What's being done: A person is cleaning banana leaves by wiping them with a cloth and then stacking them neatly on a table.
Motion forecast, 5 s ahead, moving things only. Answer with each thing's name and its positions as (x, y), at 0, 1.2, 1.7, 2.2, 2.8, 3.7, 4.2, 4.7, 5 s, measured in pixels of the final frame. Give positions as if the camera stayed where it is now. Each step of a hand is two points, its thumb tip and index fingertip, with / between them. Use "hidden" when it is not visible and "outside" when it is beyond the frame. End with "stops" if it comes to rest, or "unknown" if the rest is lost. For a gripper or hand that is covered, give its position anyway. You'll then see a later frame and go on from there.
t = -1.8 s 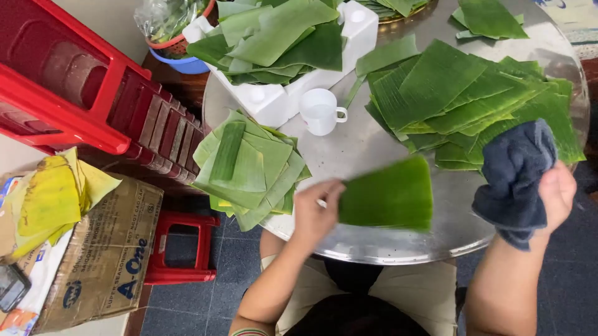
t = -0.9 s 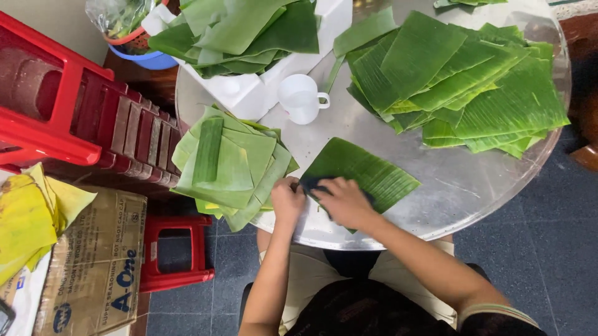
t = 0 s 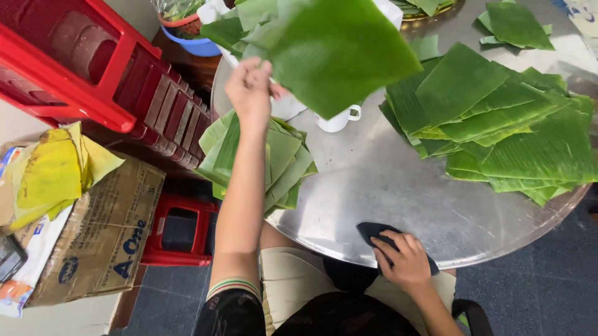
dark blue cloth: (385, 239) (388, 241) (389, 242) (390, 249) (351, 202) (365, 153) (422, 184) (378, 203) (369, 232)
banana leaf piece: (338, 51) (266, 33) stops
banana leaf piece: (458, 84) (458, 84) (470, 90) (440, 144) (391, 196) (388, 203) (383, 199) stops
left hand: (268, 64)/(265, 60) (422, 142)/(426, 119) (446, 153)/(422, 151) (385, 196)/(386, 196) (347, 236)/(340, 221) (359, 224)/(353, 199) (358, 228)/(352, 203) (336, 214)/(348, 189) (330, 218)/(346, 184)
right hand: (375, 249)/(373, 237) (378, 250)/(375, 241) (379, 249)/(377, 240) (387, 253)/(385, 247) (340, 211)/(338, 206) (358, 156)/(359, 149) (413, 185)/(418, 177) (370, 213)/(368, 209) (358, 236)/(356, 232)

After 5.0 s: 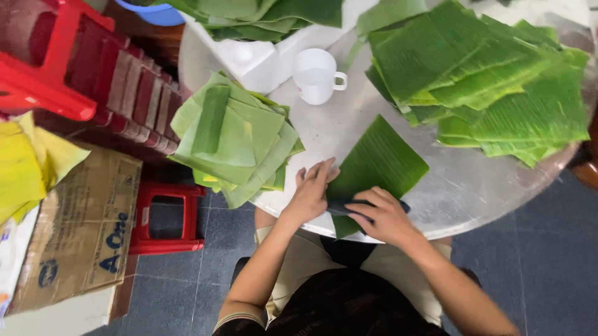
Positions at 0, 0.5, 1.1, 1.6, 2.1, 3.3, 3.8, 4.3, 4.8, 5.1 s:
dark blue cloth: (360, 207) (338, 244) (421, 249) (434, 220) (339, 153) (337, 144) (364, 148) (354, 153) (355, 164) (355, 164)
banana leaf piece: (375, 173) (368, 175) (399, 159) (372, 165) (370, 159) (366, 153) (366, 157) (369, 159) (368, 165) (368, 165)
left hand: (319, 196)/(334, 159) (351, 187)/(342, 155) (382, 169)/(411, 150) (325, 188)/(339, 176) (334, 191)/(323, 172) (323, 187)/(324, 175) stops
right hand: (349, 212)/(347, 208) (332, 254)/(330, 250) (442, 239)/(433, 249) (457, 218)/(449, 228) (322, 165)/(319, 164) (322, 152)/(319, 149) (348, 154)/(342, 150) (357, 131)/(352, 124) (320, 87)/(338, 65) (332, 82)/(339, 88)

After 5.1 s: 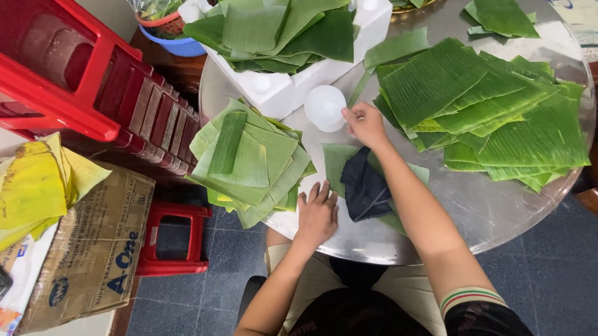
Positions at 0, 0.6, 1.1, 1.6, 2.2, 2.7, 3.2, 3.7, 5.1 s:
dark blue cloth: (365, 185) (365, 185) (365, 185) (365, 185) (358, 182) (337, 165) (409, 176) (394, 152) (437, 226)
white plastic cup: (326, 108) (391, 149) (392, 159) (385, 128) (380, 95) stops
left hand: (336, 208)/(336, 194) (339, 208)/(338, 194) (339, 208)/(339, 195) (339, 208)/(338, 193) (337, 208)/(339, 194) (336, 208)/(337, 199) (338, 206)/(338, 194) (335, 205)/(335, 194) (344, 184)/(324, 153)
right hand: (343, 110)/(349, 115) (405, 147)/(414, 145) (411, 155)/(420, 154) (415, 123)/(416, 134) (348, 189)/(356, 164) (336, 170)/(336, 160) (409, 178)/(410, 166) (391, 171)/(392, 152) (435, 243)/(431, 226)

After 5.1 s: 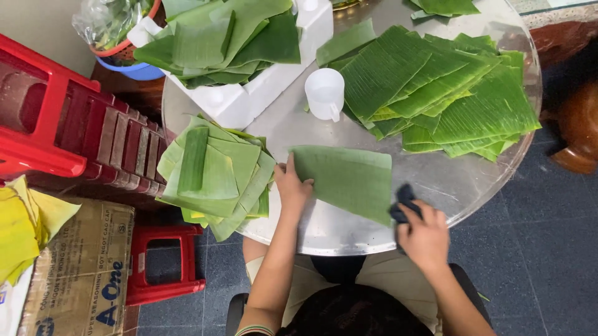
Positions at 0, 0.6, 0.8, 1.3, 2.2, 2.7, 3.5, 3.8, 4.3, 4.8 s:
dark blue cloth: (406, 207) (421, 207) (423, 209) (350, 206) (402, 170) (433, 164) (427, 165) (428, 168) (455, 174) (305, 195)
banana leaf piece: (344, 181) (301, 143) (287, 95) (355, 203) (357, 200) (360, 170) (238, 18) stops
banana leaf piece: (383, 72) (383, 72) (383, 72) (383, 72) (383, 72) (383, 72) (383, 72) (383, 70) (394, 149) (361, 196)
left hand: (312, 181)/(289, 154) (263, 115)/(268, 115) (257, 113)/(268, 107) (315, 238)/(323, 235) (317, 230)/(325, 232) (325, 99)/(347, 87) (357, 80)/(354, 74) (374, 128)/(371, 105) (348, 182)/(352, 178) (298, 218)/(298, 210)
right hand: (406, 224)/(400, 208) (427, 217)/(421, 202) (431, 216)/(425, 201) (364, 230)/(348, 212) (405, 185)/(399, 171) (431, 179)/(429, 166) (431, 178)/(425, 165) (430, 180)/(425, 167) (460, 186)/(460, 168) (314, 209)/(302, 195)

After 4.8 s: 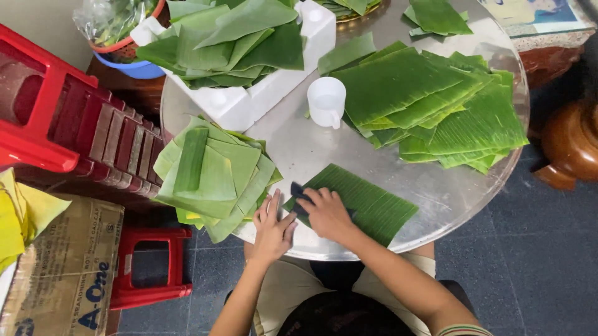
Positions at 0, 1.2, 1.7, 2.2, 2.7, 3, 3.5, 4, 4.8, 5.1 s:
dark blue cloth: (304, 201) (384, 197) (415, 197) (472, 200) (318, 189) (299, 199) (315, 141) (312, 148) (345, 161) (333, 206)
banana leaf piece: (360, 203) (338, 207) (351, 212) (368, 176) (334, 201) (335, 194) (327, 202) (329, 202) (330, 195) (332, 195)
left hand: (296, 223)/(296, 215) (299, 216)/(292, 214) (332, 182)/(337, 166) (341, 185)/(364, 179) (286, 211)/(290, 205) (283, 217)/(284, 217) (281, 213)/(285, 204) stops
right hand: (312, 216)/(300, 201) (385, 217)/(378, 197) (418, 207)/(419, 187) (477, 209)/(484, 190) (330, 205)/(311, 191) (290, 210)/(290, 204) (307, 147)/(307, 141) (305, 157)/(303, 149) (341, 170)/(340, 163) (334, 216)/(328, 213)

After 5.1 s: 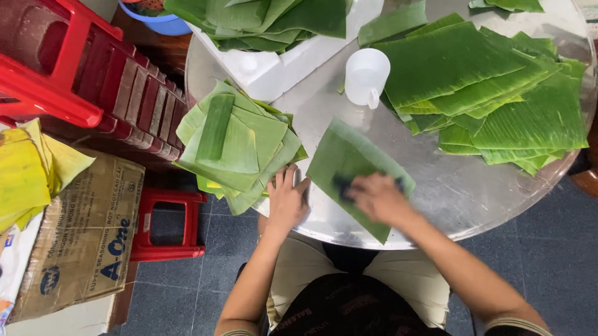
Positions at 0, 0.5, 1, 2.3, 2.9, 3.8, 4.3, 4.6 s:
dark blue cloth: (355, 188) (397, 176) (345, 183) (373, 151) (433, 194) stops
banana leaf piece: (357, 177) (352, 178) (357, 178) (349, 177) (353, 160) outside stops
left hand: (304, 190)/(309, 184) (305, 188)/(309, 185) (304, 189)/(309, 182) (310, 183)/(308, 175) (317, 134)/(322, 140) (398, 110)/(411, 94) (397, 111)/(404, 112) (387, 111)/(394, 112)
right hand: (355, 199)/(349, 194) (395, 191)/(391, 179) (350, 196)/(337, 180) (366, 162)/(364, 145) (429, 204)/(431, 186) (428, 205)/(427, 189) stops

